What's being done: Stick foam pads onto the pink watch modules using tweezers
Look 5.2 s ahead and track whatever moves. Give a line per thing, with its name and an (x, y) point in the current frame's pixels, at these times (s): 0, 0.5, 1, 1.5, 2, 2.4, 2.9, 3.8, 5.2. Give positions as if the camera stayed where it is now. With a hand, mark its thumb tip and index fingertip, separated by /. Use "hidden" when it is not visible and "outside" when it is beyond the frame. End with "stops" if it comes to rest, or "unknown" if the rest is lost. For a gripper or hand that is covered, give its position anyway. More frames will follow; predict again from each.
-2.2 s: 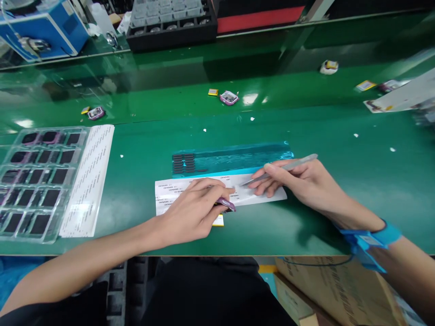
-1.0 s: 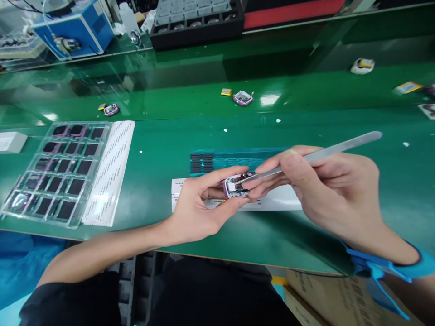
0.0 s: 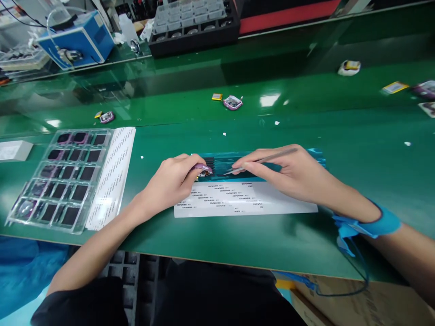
metal tweezers: (262, 161) (265, 173) (262, 169) (307, 160) (287, 206) (265, 221) (259, 222) (268, 217) (293, 190)
pink watch module with battery: (203, 169) (222, 183) (222, 189) (238, 203) (198, 165) (194, 164) (193, 170) (197, 169) (146, 112)
pink watch module with battery: (232, 103) (232, 103) (232, 103) (232, 103) (232, 103) (232, 103) (232, 103) (232, 103) (246, 172)
left hand: (200, 167)/(207, 169) (217, 184)/(224, 187) (218, 185)/(226, 187) (219, 184)/(230, 187) (206, 158)/(208, 164) (211, 164)/(199, 169) (220, 171)/(205, 175) (226, 171)/(202, 176) (267, 173)/(252, 161)
right hand: (240, 164)/(232, 176) (245, 177)/(231, 178) (242, 175)/(229, 178) (267, 156)/(263, 148) (266, 194)/(247, 183) (252, 204)/(232, 194) (247, 202)/(225, 201) (251, 198)/(229, 192) (257, 174)/(256, 163)

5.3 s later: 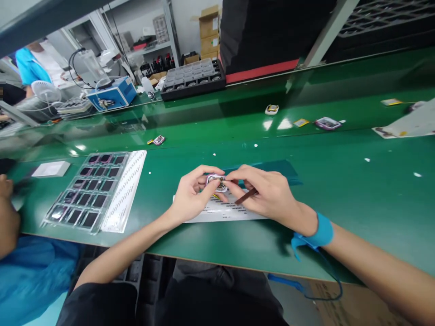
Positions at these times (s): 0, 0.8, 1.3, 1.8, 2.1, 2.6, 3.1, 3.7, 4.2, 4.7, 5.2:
metal tweezers: (247, 196) (239, 206) (239, 205) (238, 208) (239, 212) (239, 211) (279, 209) (245, 201) (243, 206) (242, 201) (239, 209)
pink watch module with battery: (217, 183) (210, 189) (210, 191) (210, 191) (212, 193) (212, 192) (213, 191) (211, 193) (217, 197) stops
left hand: (229, 182)/(224, 176) (214, 188)/(221, 184) (213, 189)/(222, 183) (215, 190)/(219, 184) (214, 193)/(220, 183) (214, 193)/(219, 186) (220, 188)/(218, 186) (222, 191)/(215, 190) (229, 194)/(224, 192) (222, 199)/(217, 189) (222, 199)/(216, 190)
right hand: (226, 182)/(226, 181) (223, 191)/(218, 191) (224, 191)/(219, 190) (222, 188)/(220, 189) (225, 188)/(218, 188) (230, 191)/(221, 191) (253, 186)/(231, 187) (234, 187)/(224, 192) (236, 189)/(225, 189) (243, 182)/(226, 187) (239, 190)/(223, 191)

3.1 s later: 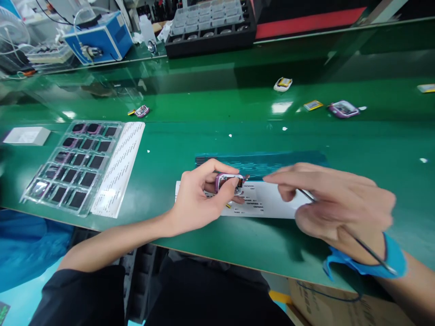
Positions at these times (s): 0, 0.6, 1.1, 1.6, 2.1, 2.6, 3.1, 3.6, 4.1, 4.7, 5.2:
metal tweezers: (347, 230) (274, 201) (269, 207) (269, 201) (264, 210) (265, 199) (314, 183) (326, 198) (319, 198) (314, 197) (362, 194)
pink watch module with battery: (230, 184) (226, 187) (234, 192) (232, 190) (231, 190) (227, 188) (247, 204) (245, 206) (244, 205) (243, 202) (246, 201)
left hand: (241, 182)/(236, 178) (243, 185)/(231, 182) (253, 191)/(244, 186) (237, 193)/(234, 181) (238, 193)/(232, 182) (234, 188)/(227, 188) (257, 202)/(254, 201) (251, 205)/(258, 209) (249, 203)/(257, 207) (249, 199)/(255, 202) (253, 200)/(263, 197)
right hand: (307, 189)/(257, 182) (258, 180)/(244, 187) (260, 184)/(245, 182) (275, 178)/(247, 179) (266, 187)/(243, 184) (251, 183)/(234, 182) (278, 172)/(265, 185) (301, 189)/(298, 214) (299, 190)/(289, 209) (286, 192)/(285, 207) (337, 179)/(310, 188)

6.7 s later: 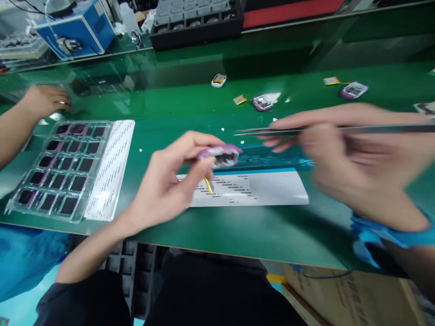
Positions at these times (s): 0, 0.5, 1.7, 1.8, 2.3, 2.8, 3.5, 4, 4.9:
metal tweezers: (333, 130) (236, 150) (270, 182) (266, 193) (243, 205) (239, 208) (243, 210) (241, 210) hidden
pink watch module with battery: (221, 156) (209, 175) (190, 143) (198, 155) (196, 157) (195, 159) (185, 159) (184, 160) (191, 157)
left hand: (216, 159)/(226, 151) (196, 170)/(209, 172) (194, 147)/(197, 149) (201, 154)/(199, 158) (205, 162)/(191, 166) (208, 165)/(192, 169) (211, 161)/(189, 170) (211, 163)/(190, 171) (213, 162)/(198, 167)
right hand: (271, 131)/(254, 139) (232, 149)/(222, 156) (266, 178)/(248, 164) (261, 189)/(237, 179) (246, 202)/(217, 188) (239, 203)/(212, 187) (250, 201)/(214, 193) (244, 200)/(211, 189) unknown

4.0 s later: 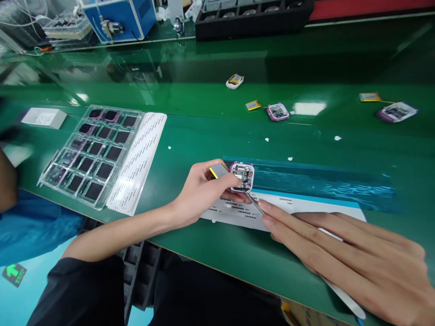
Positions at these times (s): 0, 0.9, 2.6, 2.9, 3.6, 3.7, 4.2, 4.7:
metal tweezers: (304, 254) hidden hidden (361, 253) (357, 214) (357, 214) (360, 210) (315, 239)
pink watch module with battery: (241, 177) (252, 176) (255, 187) (251, 177) (185, 96) stops
pink watch module with battery: (277, 112) (277, 112) (277, 112) (277, 112) (277, 112) (277, 112) (301, 141) (313, 212)
left hand: (265, 182)/(231, 184) (268, 182)/(241, 181) (271, 192)/(243, 194) (263, 191)/(250, 175) (197, 100)/(196, 91) (213, 100)/(214, 92) (281, 127)/(273, 117) (314, 196)/(271, 185)

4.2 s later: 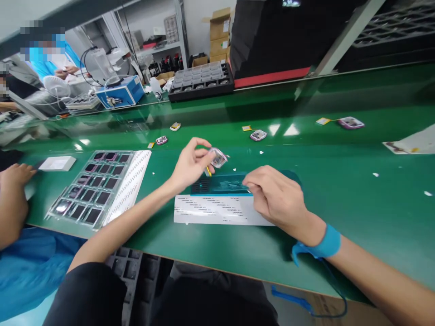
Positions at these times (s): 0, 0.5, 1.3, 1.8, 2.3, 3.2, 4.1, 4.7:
metal tweezers: (249, 190) (240, 215) (246, 215) (255, 223) (239, 213) (234, 224) (304, 185) (284, 209)
pink watch module with battery: (217, 158) (217, 192) (216, 198) (216, 200) (216, 200) (216, 201) (224, 214) (231, 218)
left hand: (215, 152)/(211, 147) (222, 185)/(213, 186) (230, 199)/(223, 195) (229, 198)/(227, 199) (225, 198)/(220, 194) (226, 205)/(217, 199) (236, 222)/(235, 224) (231, 217)/(241, 221)
right hand: (248, 179)/(239, 185) (230, 196)/(223, 192) (233, 192)/(226, 194) (232, 196)/(225, 194) (243, 193)/(224, 190) (241, 206)/(221, 195) (267, 179)/(259, 200) (261, 203)/(266, 227)

